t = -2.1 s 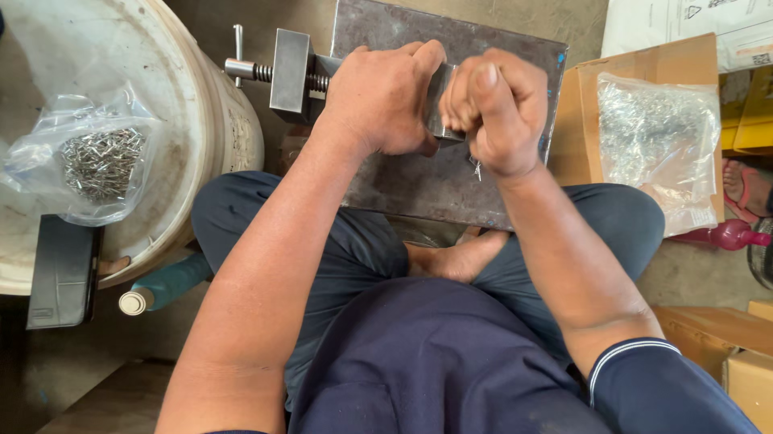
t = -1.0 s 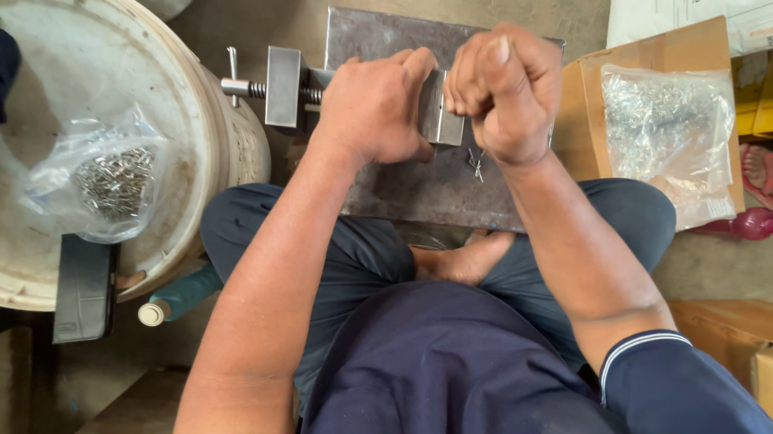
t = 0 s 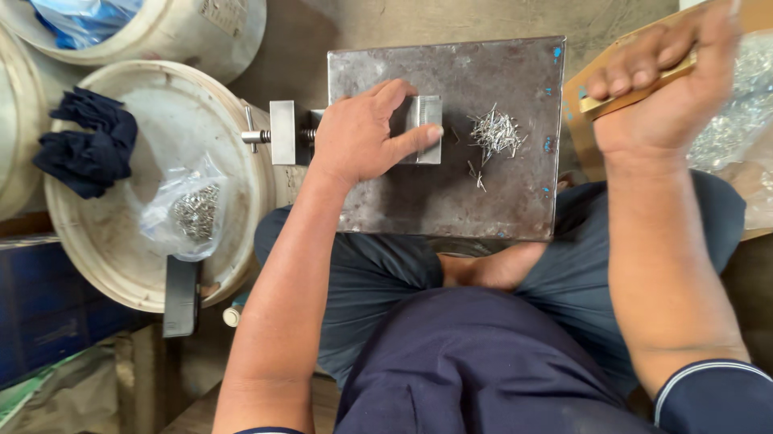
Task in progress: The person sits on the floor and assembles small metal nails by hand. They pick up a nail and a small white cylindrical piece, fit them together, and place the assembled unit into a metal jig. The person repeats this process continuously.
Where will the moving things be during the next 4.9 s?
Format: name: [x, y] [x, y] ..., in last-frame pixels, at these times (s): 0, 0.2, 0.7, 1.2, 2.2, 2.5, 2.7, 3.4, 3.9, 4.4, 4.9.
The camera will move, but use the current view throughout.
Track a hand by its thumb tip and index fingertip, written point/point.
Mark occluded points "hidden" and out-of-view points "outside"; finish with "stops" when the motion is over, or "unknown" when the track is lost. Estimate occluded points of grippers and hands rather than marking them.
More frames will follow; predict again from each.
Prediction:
brass hexagonal bar: [638, 88] [677, 74] [616, 61] [450, 59] [396, 75] [399, 94] stops
steel screw vise: [324, 133] [324, 133] [324, 133] [324, 133] [324, 133] [324, 133] [351, 137] [352, 134] [346, 134] [349, 139] [358, 134]
left hand: [436, 132]/[409, 95] [420, 90]/[400, 106] [396, 65]/[413, 17] [322, 97]/[310, 39] [226, 152]/[220, 150] [257, 74]/[256, 73] [290, 103]/[292, 94] [296, 108]/[302, 104] [251, 4]/[242, 8] [208, 15]/[223, 17] [277, 159]/[266, 141]
right hand: [725, 26]/[667, 84] [752, 20]/[709, 69] [659, 24]/[643, 18] [426, 75]/[434, 45] [392, 94]/[391, 72] [376, 173]/[379, 88] [372, 162]/[381, 93] [379, 148]/[378, 98] [384, 146]/[384, 97] stops

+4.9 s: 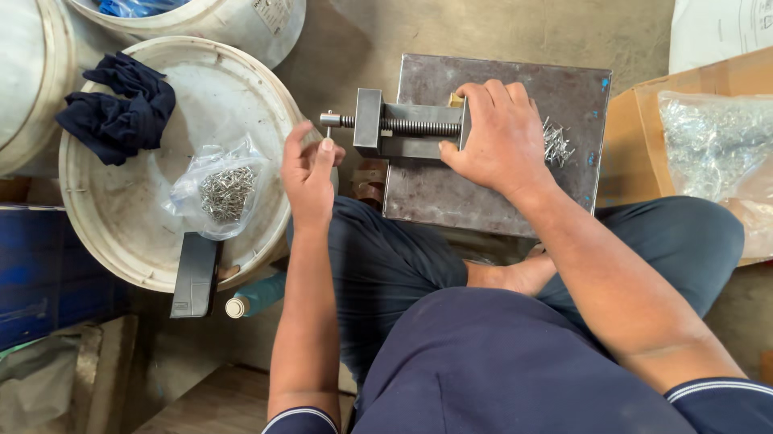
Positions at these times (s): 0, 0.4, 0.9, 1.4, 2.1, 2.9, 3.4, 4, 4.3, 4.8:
steel screw vise: [425, 128] [419, 132] [417, 126] [418, 125] [404, 135] [404, 135] [404, 135] [404, 135] [404, 135] [417, 123]
handful of assembled nails: [483, 132] [483, 132] [483, 132] [483, 132] [483, 132] [446, 195] [373, 217] hidden hidden hidden
left hand: [328, 140]/[317, 121] [332, 97]/[342, 92] [324, 115]/[339, 121] [327, 120]/[320, 112] [409, 167]/[453, 180] [417, 152]/[470, 175] [356, 184]/[386, 190] [165, 186]/[176, 177] [299, 180]/[302, 179] [314, 101]/[330, 113]
right hand: [446, 145]/[460, 97] [444, 146]/[458, 99] [453, 168]/[482, 67] [451, 166]/[485, 66] [461, 185]/[487, 79] [479, 235]/[513, 161] [557, 214]/[565, 196] [536, 206]/[544, 191] [530, 202]/[534, 189] [531, 189]/[532, 175]

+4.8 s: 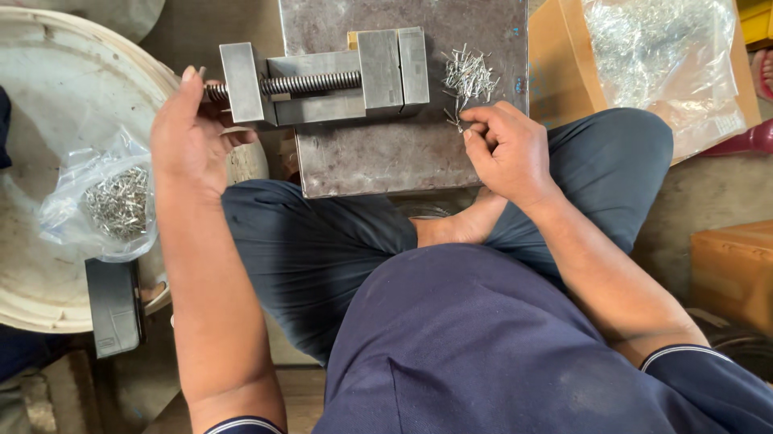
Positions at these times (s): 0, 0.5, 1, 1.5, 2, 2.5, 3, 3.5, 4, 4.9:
small metal nail: hidden hidden hidden hidden hidden [430, 152] [424, 96] [409, 78] [400, 68] [400, 68]
left hand: [186, 73]/[215, 84] [175, 107]/[192, 99] [224, 108]/[213, 95] [187, 123]/[190, 115] [325, 171]/[326, 167] [428, 160]/[438, 159] [422, 160]/[424, 155] [422, 159]/[420, 151] [411, 152]/[410, 144] [414, 154]/[410, 145]
right hand: [469, 134]/[467, 118] [463, 142]/[467, 125] [464, 145]/[468, 129] [471, 127]/[473, 114] [450, 96]/[444, 91] [435, 146]/[439, 140] [435, 95]/[438, 91] [417, 79]/[414, 67] [470, 135]/[470, 124] [448, 138]/[453, 129]

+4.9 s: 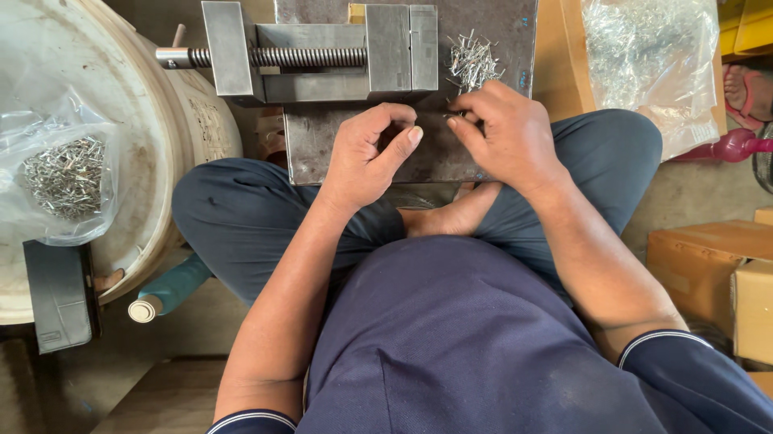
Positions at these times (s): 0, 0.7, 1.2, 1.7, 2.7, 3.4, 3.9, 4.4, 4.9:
small metal nail: [452, 115] [419, 132] [414, 76] stops
small metal nail: hidden hidden hidden hidden [422, 115] [427, 134] [444, 82] [416, 44] hidden
left hand: [417, 133]/[413, 123] [419, 139]/[418, 130] [416, 134]/[414, 122] [411, 132]/[410, 124] [404, 127]/[403, 124] [419, 144]/[421, 140] [417, 142]/[419, 142] [419, 147]/[418, 142] [412, 142]/[409, 133]
right hand: [451, 119]/[458, 110] [438, 126]/[435, 126] [433, 76]/[440, 70] [435, 71]/[433, 61] [428, 124]/[431, 115] [439, 133]/[437, 134] [446, 84]/[454, 82] [426, 44]/[430, 35] [472, 119]/[474, 109]

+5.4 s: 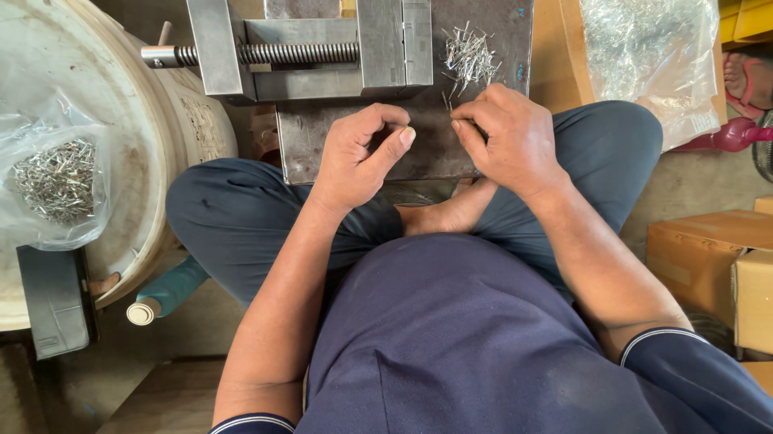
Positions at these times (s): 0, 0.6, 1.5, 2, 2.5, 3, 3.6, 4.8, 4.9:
small metal nail: [451, 111] [424, 140] [418, 28] hidden hidden hidden hidden hidden hidden
small metal nail: hidden hidden hidden [445, 101] [450, 100] [430, 136] [418, 18] hidden hidden
left hand: [410, 136]/[406, 129] [425, 148]/[420, 145] [422, 142]/[418, 119] [413, 136]/[410, 119] [421, 142]/[416, 121] [426, 147]/[423, 139] [424, 144]/[418, 121] stops
right hand: [455, 122]/[461, 118] [434, 143]/[436, 136] [437, 36]/[438, 21] [461, 117]/[463, 102] [454, 102]/[458, 94] [439, 135]/[440, 125] [427, 16]/[436, 7] [472, 78]/[472, 62] [464, 86]/[466, 66]

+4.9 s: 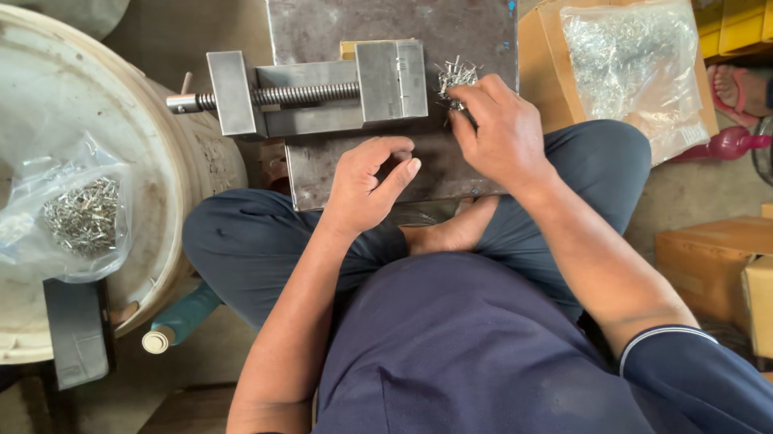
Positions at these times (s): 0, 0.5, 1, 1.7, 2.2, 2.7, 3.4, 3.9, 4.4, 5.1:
small metal nail: hidden hidden hidden [441, 148] [437, 147] [436, 140] [431, 87] [409, 65] hidden hidden
left hand: [415, 166]/[410, 149] [415, 164]/[409, 149] [438, 162]/[433, 145] [443, 165]/[428, 150] [436, 163]/[430, 131] [423, 153]/[422, 143] [435, 160]/[428, 142] [434, 159]/[427, 146] [426, 153]/[420, 146] [424, 139]/[420, 130]
right hand: [453, 116]/[454, 97] [475, 130]/[475, 117] [456, 142]/[464, 139] [448, 141]/[454, 140] [443, 146]/[446, 143] [447, 143]/[443, 135] [446, 84]/[452, 78] [420, 61]/[423, 56] [462, 82]/[463, 73] [439, 153]/[439, 143]

